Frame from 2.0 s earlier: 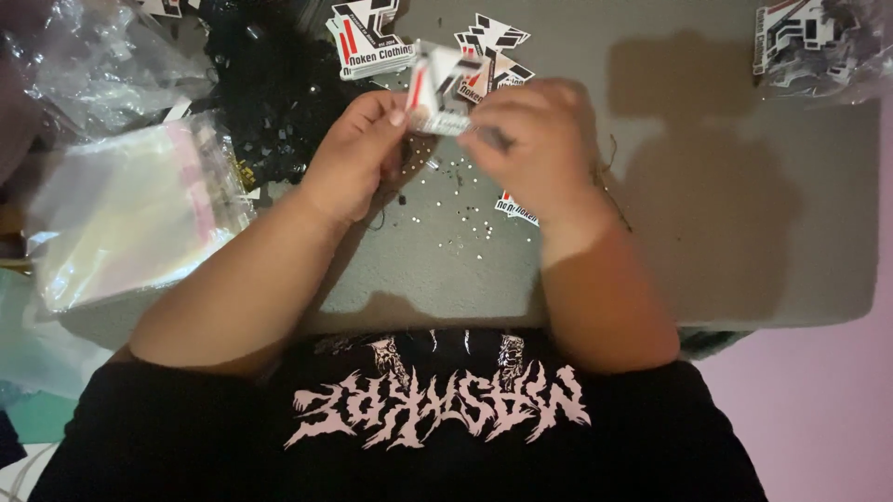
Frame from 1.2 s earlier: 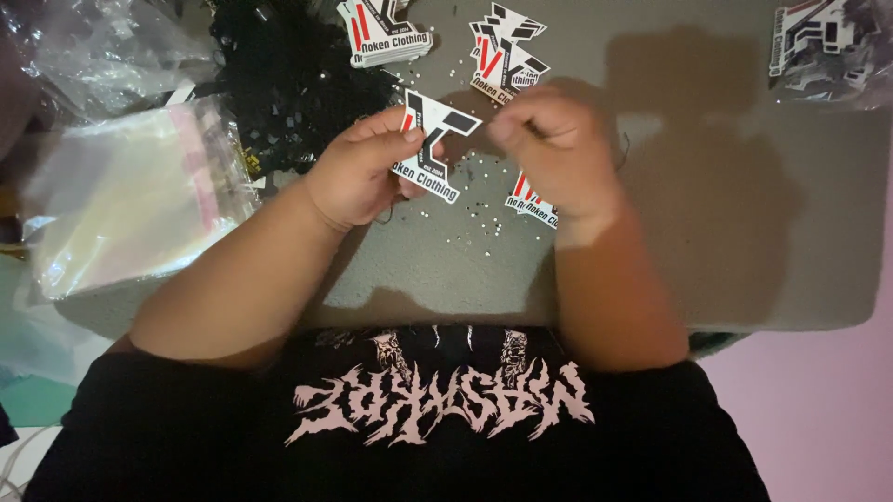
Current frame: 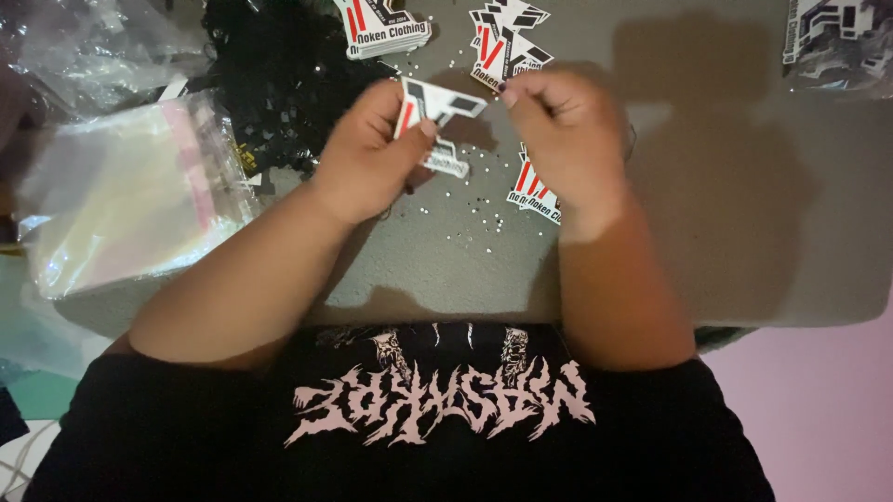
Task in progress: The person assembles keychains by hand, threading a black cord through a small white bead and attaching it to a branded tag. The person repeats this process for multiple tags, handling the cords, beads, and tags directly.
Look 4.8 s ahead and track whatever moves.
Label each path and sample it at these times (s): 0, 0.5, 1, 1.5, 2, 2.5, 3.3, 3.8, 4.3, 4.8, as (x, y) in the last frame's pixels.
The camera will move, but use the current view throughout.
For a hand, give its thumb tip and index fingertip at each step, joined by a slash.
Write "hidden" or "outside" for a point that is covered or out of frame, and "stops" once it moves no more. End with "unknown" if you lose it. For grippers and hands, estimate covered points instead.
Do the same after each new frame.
Noken Clothing logo tag: (437, 125) (448, 133) (456, 140) (450, 147) (451, 154) (452, 171) (456, 158) (463, 170) (481, 183) (482, 182)
thin black cord: (498, 98) (466, 121) (462, 133) hidden hidden hidden hidden (465, 104) (472, 137) (470, 135)
left hand: (433, 131)/(437, 111) (444, 145)/(449, 110) (452, 153)/(456, 133) (444, 141)/(454, 118) (449, 148)/(460, 121) (457, 164)/(468, 148) (444, 151)/(446, 142) (451, 159)/(452, 161) (466, 181)/(463, 176) (467, 177)/(466, 169)
right hand: (514, 91)/(504, 94) (472, 129)/(472, 129) (470, 131)/(477, 142) (487, 113)/(480, 124) (472, 137)/(476, 146) (479, 150)/(476, 150) (474, 145)/(460, 137) (490, 130)/(484, 130) (486, 154)/(486, 152) (482, 147)/(486, 153)

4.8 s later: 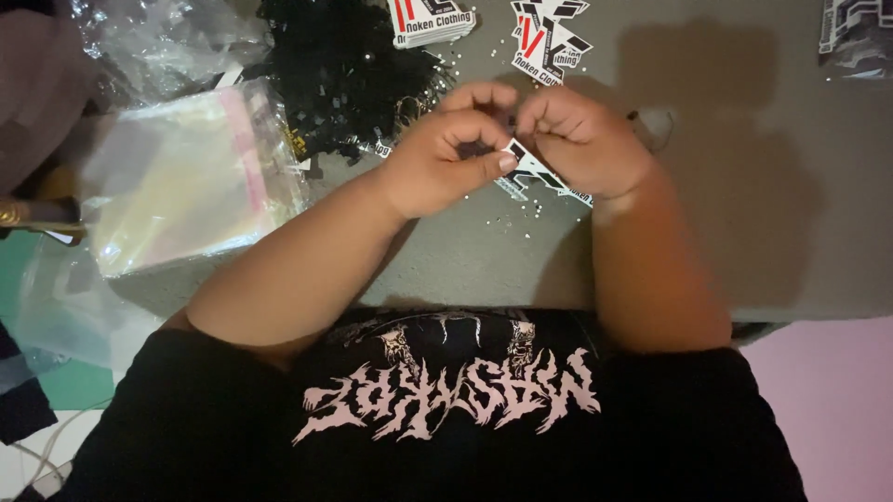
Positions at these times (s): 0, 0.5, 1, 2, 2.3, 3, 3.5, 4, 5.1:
Noken Clothing logo tag: (525, 169) (502, 143) (479, 115) (498, 159) (507, 165) (502, 143) (506, 144) (563, 137) hidden
thin black cord: (513, 123) (528, 111) (551, 82) (510, 101) (507, 110) (506, 90) (565, 119) hidden hidden
left hand: (509, 163)/(509, 155) (491, 136)/(489, 141) (468, 97)/(459, 111) (495, 141)/(482, 149) (502, 149)/(486, 154) (494, 128)/(487, 136) (491, 126)/(476, 133) (504, 119)/(491, 134) (370, 13)/(409, 15)
right hand: (523, 136)/(528, 141) (529, 121)/(524, 125) (617, 100)/(636, 117) (533, 130)/(533, 135) (513, 143)/(512, 153) (502, 135)/(511, 137) (671, 70)/(653, 79) (554, 175)/(607, 110) (593, 96)/(599, 122)

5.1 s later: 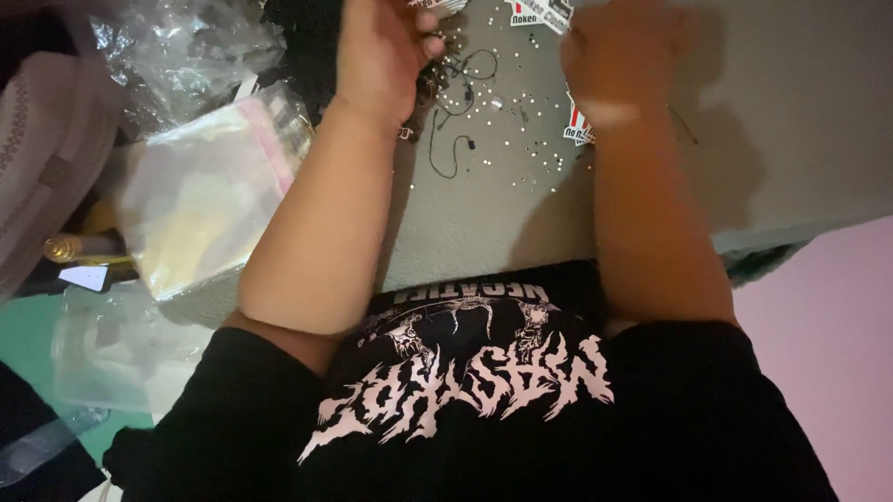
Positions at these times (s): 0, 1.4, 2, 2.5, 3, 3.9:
Noken Clothing logo tag: (547, 13) (444, 11) (482, 33) (489, 36) stops
thin black cord: (444, 139) hidden (495, 31) (504, 30) (498, 33) (498, 41)
left hand: outside outside (470, 30)/(470, 15) (481, 47)/(484, 23) (484, 50)/(487, 27) (487, 58)/(484, 56)
right hand: (589, 41)/(599, 65) (463, 139)/(463, 139) (510, 41)/(498, 31) (512, 35)/(513, 13) (508, 30)/(506, 39) (506, 39)/(504, 49)

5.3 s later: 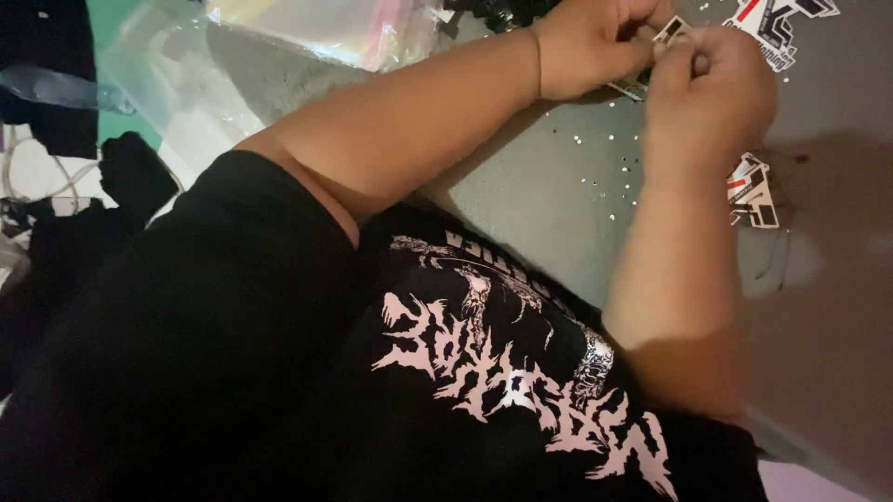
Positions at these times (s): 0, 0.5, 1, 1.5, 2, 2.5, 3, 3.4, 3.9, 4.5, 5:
Noken Clothing logo tag: (664, 42) (698, 53) (698, 72) (663, 103) (662, 107) (667, 109) (671, 110) (665, 99) (649, 128) (644, 149) (643, 159)
thin black cord: hidden hidden hidden (681, 94) (676, 100) (674, 109) (665, 115) hidden hidden hidden hidden
left hand: (654, 53)/(668, 52) (688, 55)/(678, 67) (689, 70)/(675, 77) (649, 104)/(668, 88) (651, 110)/(665, 93) (655, 117)/(665, 105) (655, 125)/(646, 123) (655, 83)/(663, 77) (655, 108)/(682, 90) (650, 127)/(683, 107) (650, 137)/(677, 126)
right hand: (689, 52)/(671, 54) (710, 61)/(703, 63) (714, 77)/(719, 82) (690, 104)/(688, 105) (684, 113)/(684, 111) (683, 119)/(689, 124) (675, 128)/(681, 133) (710, 117)/(702, 118) (689, 113)/(686, 143) (669, 145)/(675, 138) (660, 129)/(657, 137)

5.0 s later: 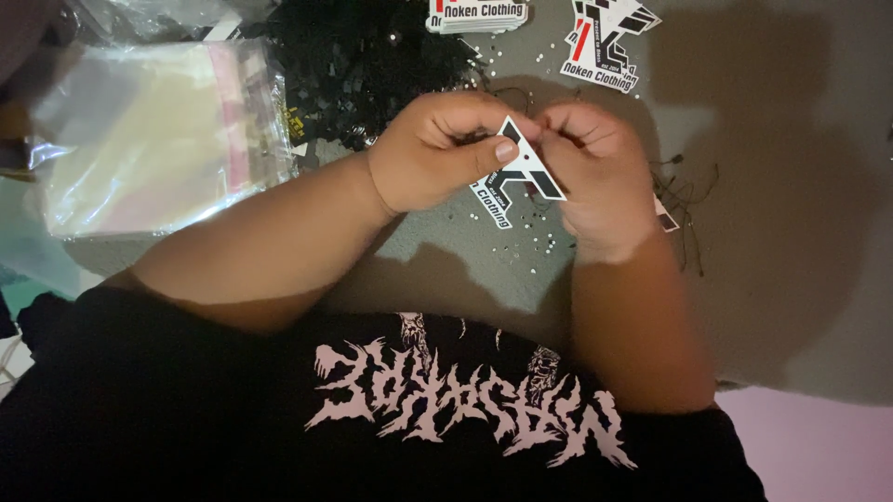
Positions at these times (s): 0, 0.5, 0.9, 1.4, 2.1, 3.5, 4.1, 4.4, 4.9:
Noken Clothing logo tag: (513, 170) (536, 193) (534, 168) (544, 161) (495, 96) (523, 178) (537, 178) stops
thin black cord: hidden (544, 135) (546, 127) (550, 107) (569, 72) (534, 102) (540, 101) (541, 103) (548, 104)
left hand: (512, 149)/(534, 133) (529, 178)/(544, 166) (527, 147)/(533, 153) (531, 143)/(541, 146) (481, 64)/(469, 87) (528, 153)/(519, 158) (534, 157)/(538, 155) (535, 162)/(534, 161) (531, 156)/(526, 152)
right hand: (534, 131)/(530, 141) (548, 134)/(560, 127) (552, 122)/(566, 124) (557, 108)/(557, 98) (616, 84)/(617, 78) (545, 145)/(534, 155) (550, 145)/(540, 154) (552, 154)/(542, 160) (552, 152)/(544, 159)

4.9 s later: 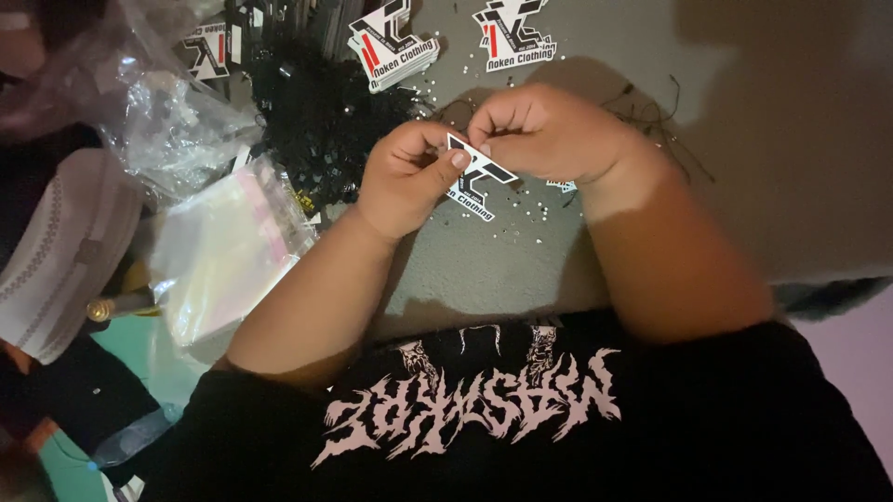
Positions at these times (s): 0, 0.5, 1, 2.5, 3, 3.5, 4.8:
Noken Clothing logo tag: (473, 176) (474, 157) (478, 144) (594, 111) hidden hidden hidden
left hand: (462, 155)/(459, 153) (459, 141)/(451, 149) (463, 125)/(457, 130) (448, 113)/(448, 118) (483, 125)/(470, 115) (421, 71)/(426, 83) (415, 89)/(416, 84)
right hand: (481, 145)/(476, 153) (464, 140)/(474, 139) unknown

